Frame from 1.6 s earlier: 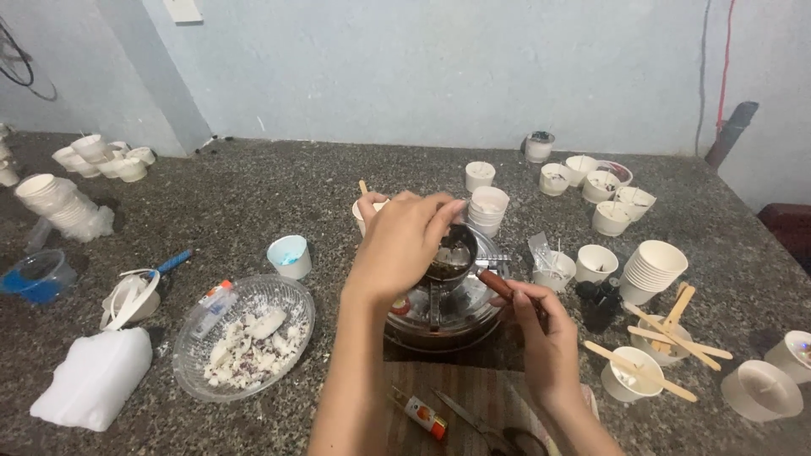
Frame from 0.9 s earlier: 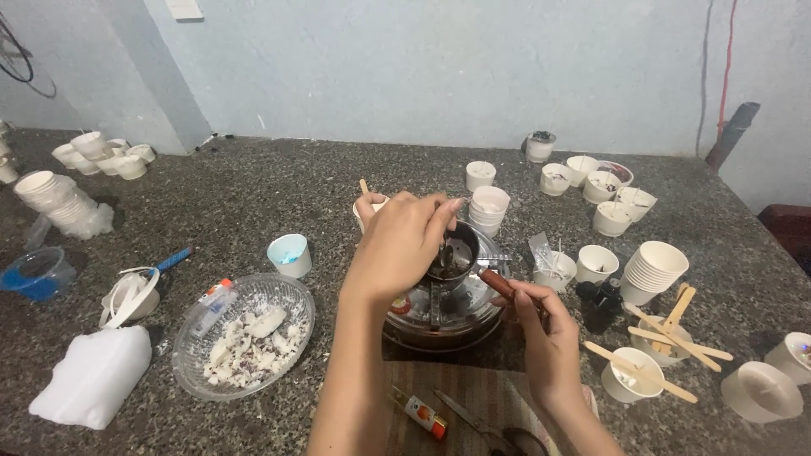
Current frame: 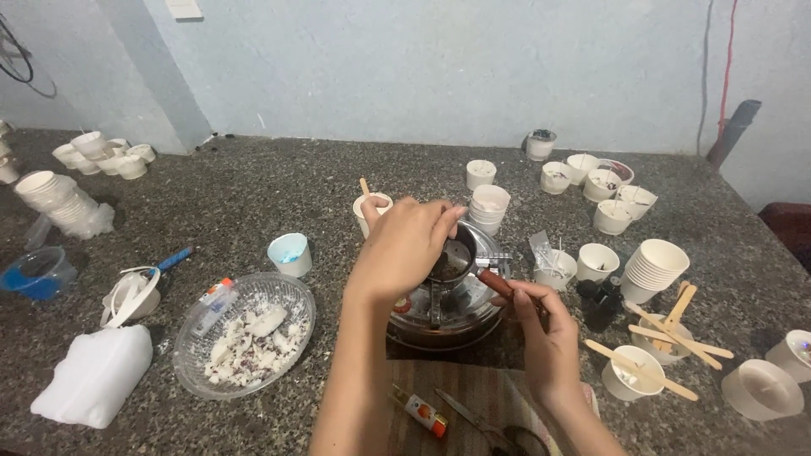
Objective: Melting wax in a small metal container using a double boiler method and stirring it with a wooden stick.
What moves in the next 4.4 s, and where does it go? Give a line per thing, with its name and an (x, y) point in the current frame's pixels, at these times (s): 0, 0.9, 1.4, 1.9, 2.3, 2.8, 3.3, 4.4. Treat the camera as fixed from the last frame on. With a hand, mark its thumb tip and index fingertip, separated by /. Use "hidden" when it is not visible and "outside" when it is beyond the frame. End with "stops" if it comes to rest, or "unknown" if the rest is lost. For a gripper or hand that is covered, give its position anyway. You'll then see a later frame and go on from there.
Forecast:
left hand: (460, 207)/(448, 247) (460, 211)/(447, 253) (463, 205)/(463, 235) (454, 203)/(446, 229) (455, 202)/(447, 241) (454, 203)/(449, 238) (455, 203)/(446, 245) (452, 200)/(450, 235)

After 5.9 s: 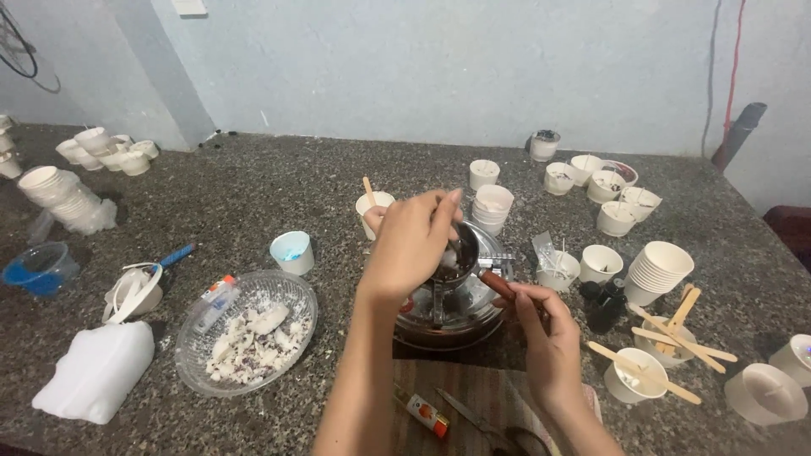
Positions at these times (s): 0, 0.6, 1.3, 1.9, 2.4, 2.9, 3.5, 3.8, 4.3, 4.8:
metal stirring spoon: (452, 243) (455, 242) (444, 239) (436, 236) (442, 226) (438, 216) (449, 228) (443, 234) (437, 241) (443, 237)
left hand: (457, 191)/(463, 228) (458, 194)/(462, 233) (434, 186)/(449, 223) (424, 185)/(438, 222) (419, 177)/(439, 209) (412, 170)/(436, 199) (441, 183)/(450, 214) (442, 188)/(446, 232) stops
right hand: (521, 295)/(507, 288) (521, 297)/(508, 288) (520, 296)/(506, 288) (531, 294)/(515, 288) (533, 294)/(518, 287) stops

